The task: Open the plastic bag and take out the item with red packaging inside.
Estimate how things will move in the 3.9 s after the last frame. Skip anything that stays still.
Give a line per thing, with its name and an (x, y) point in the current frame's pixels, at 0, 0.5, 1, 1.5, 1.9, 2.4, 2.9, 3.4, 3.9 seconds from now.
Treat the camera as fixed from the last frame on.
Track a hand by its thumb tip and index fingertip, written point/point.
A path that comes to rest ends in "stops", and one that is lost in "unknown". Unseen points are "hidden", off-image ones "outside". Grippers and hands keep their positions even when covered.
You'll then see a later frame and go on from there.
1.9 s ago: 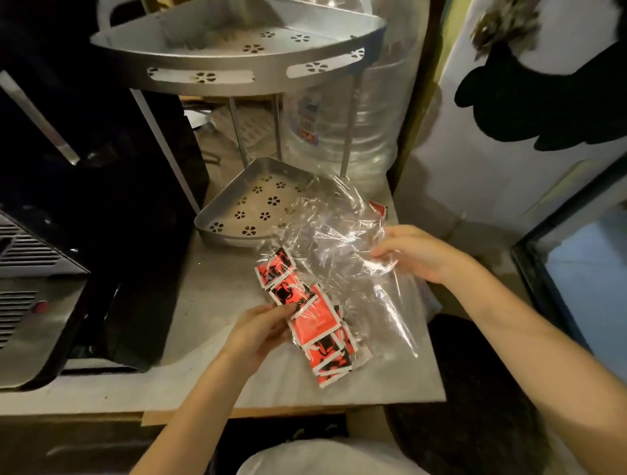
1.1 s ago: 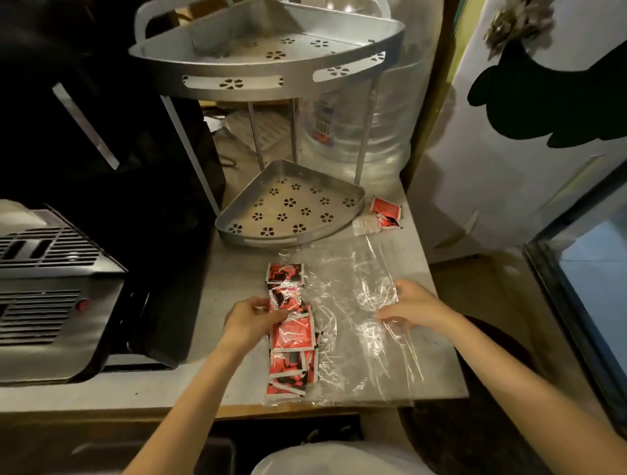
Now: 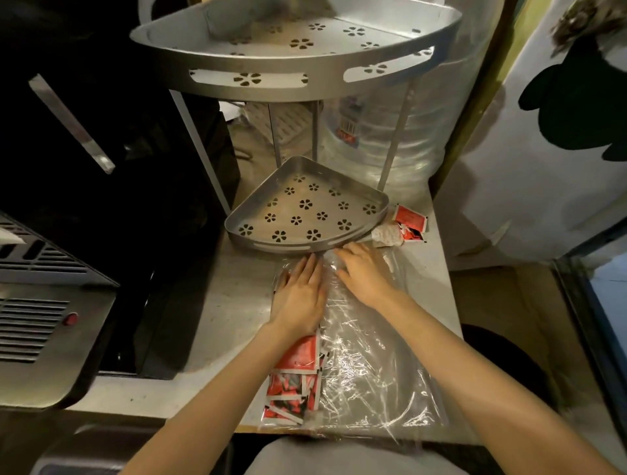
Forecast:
clear plastic bag for red packets: (353, 345) (351, 345) (353, 349) (355, 346) (364, 346) (360, 349) (372, 351) (358, 345) (344, 357)
left hand: (325, 280)/(320, 255) (324, 282)/(320, 258) (323, 280)/(322, 259) (330, 280)/(325, 271) (379, 350)/(378, 309) (351, 356)/(350, 314) (348, 363)/(353, 324) (349, 368)/(353, 327) (305, 362)/(273, 329)
right hand: (336, 271)/(333, 249) (342, 261)/(336, 257) (378, 264)/(375, 265) (420, 266)/(419, 265) (422, 287)/(423, 248) (380, 342)/(374, 337) (467, 341)/(457, 334) (505, 338)/(479, 325) (361, 292)/(362, 256)

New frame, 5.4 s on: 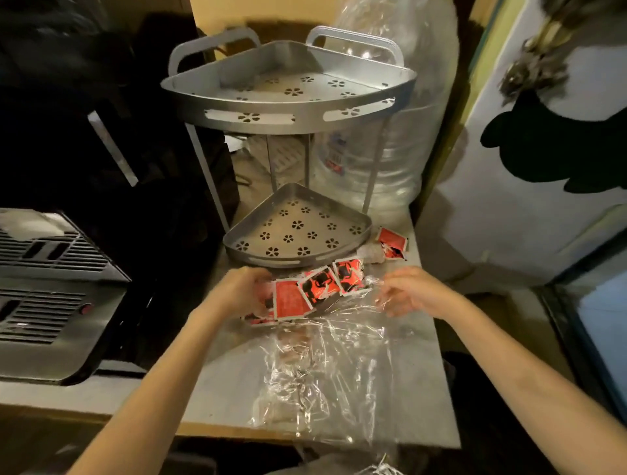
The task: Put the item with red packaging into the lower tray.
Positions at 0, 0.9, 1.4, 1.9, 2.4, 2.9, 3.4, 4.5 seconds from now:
clear plastic bag for red packets: (328, 338) (332, 338) (329, 320) (320, 269) (319, 293) (321, 305) (325, 294) (314, 255)
bunch of red packets: (309, 291) (312, 294) (310, 276) (311, 229) (311, 262) (310, 281) (309, 269) (304, 233)
left hand: (268, 314)/(272, 276) (266, 294)/(265, 297) (255, 279)/(256, 275) (256, 225)/(257, 220) (266, 251)/(257, 242) (280, 294)/(272, 277) (272, 279)/(263, 255) (276, 243)/(270, 224)
right hand: (380, 289)/(377, 287) (359, 282)/(360, 283) (367, 265)/(364, 263) (368, 217)/(364, 215) (353, 249)/(352, 249) (345, 287)/(345, 272) (354, 269)/(347, 254) (344, 236)/(340, 225)

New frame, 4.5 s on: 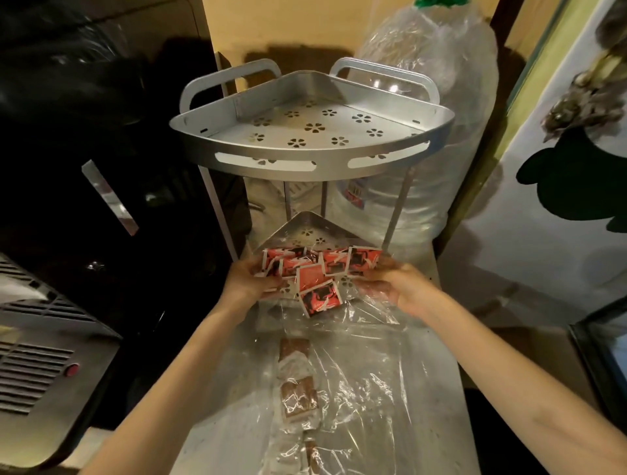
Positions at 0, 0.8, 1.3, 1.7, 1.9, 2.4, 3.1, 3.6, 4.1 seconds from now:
clear plastic bag for red packets: (328, 299) (330, 304) (334, 296) (355, 281) (347, 272) (337, 228) (319, 249) (320, 254) (319, 243)
bunch of red packets: (318, 274) (317, 275) (329, 269) (340, 259) (337, 255) (332, 223) (318, 249) (317, 249) (311, 252)
left hand: (286, 283)/(282, 262) (278, 347)/(246, 321) (268, 331)/(273, 322) (299, 324)/(298, 313) (286, 292)/(290, 286) (263, 209)/(278, 206) (269, 267)/(270, 263) (277, 265)/(280, 252) (268, 222)/(272, 213)
right hand: (361, 278)/(358, 265) (362, 275)/(355, 263) (371, 272)/(360, 253) (388, 259)/(371, 241) (391, 260)/(370, 244) (393, 232)/(372, 217) (373, 240)/(363, 229) (372, 240)/(362, 227) (381, 225)/(370, 216)

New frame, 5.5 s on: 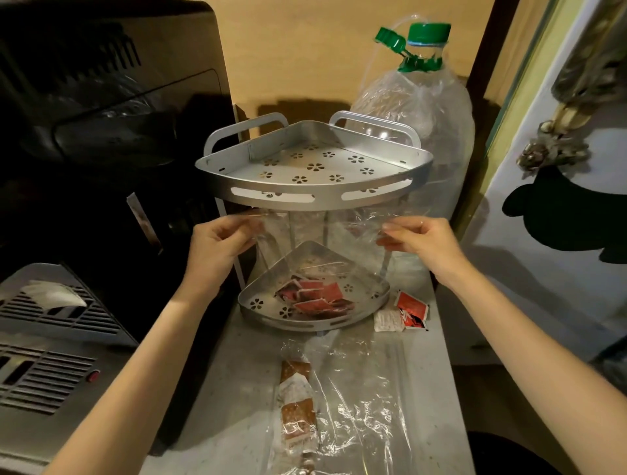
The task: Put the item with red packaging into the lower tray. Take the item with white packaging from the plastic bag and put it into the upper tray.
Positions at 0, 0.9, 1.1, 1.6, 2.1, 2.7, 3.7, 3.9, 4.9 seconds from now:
clear plastic bag for red packets: (318, 257) (323, 244) (325, 234) (339, 259) (352, 349) (351, 374) (236, 425) (241, 423) (232, 414)
left hand: (259, 223)/(264, 214) (262, 251)/(262, 243) (257, 239)/(258, 228) (252, 238)/(264, 249) (255, 284)/(271, 278) (281, 369)/(295, 344) (253, 410)/(245, 370) (255, 411)/(248, 372) (374, 428)/(365, 381)
right hand: (385, 230)/(381, 218) (382, 253)/(379, 243) (385, 243)/(383, 233) (430, 249)/(412, 250) (449, 276)/(438, 264) (399, 304)/(394, 267) (254, 319)/(249, 296) (289, 313)/(279, 300) (385, 390)/(402, 378)

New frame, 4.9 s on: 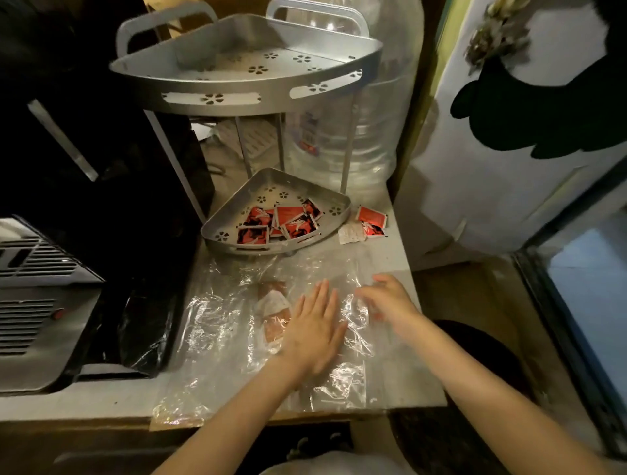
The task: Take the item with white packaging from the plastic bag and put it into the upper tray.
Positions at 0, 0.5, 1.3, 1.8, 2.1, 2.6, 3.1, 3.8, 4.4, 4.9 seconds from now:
clear plastic bag with white and brown packets: (313, 338) (332, 325) (361, 261) (315, 314) (313, 319) (316, 329) (314, 329) (313, 332) (315, 325) (318, 325)
left hand: (346, 317)/(335, 283) (332, 304)/(322, 269) (307, 253)/(326, 260) (278, 291)/(267, 287) (272, 294)/(253, 268) (305, 269)/(301, 246) (299, 268)/(304, 250) (301, 271)/(306, 254) (299, 269)/(307, 252) (307, 274)/(308, 255)
right hand: (353, 289)/(367, 278) (351, 282)/(354, 280) (369, 210)/(360, 192) (351, 286)/(351, 279) (353, 291)/(365, 266) (319, 252)/(319, 239) (320, 251)/(318, 250) (310, 257)/(312, 269) (357, 237)/(357, 245) (386, 237)/(384, 241)

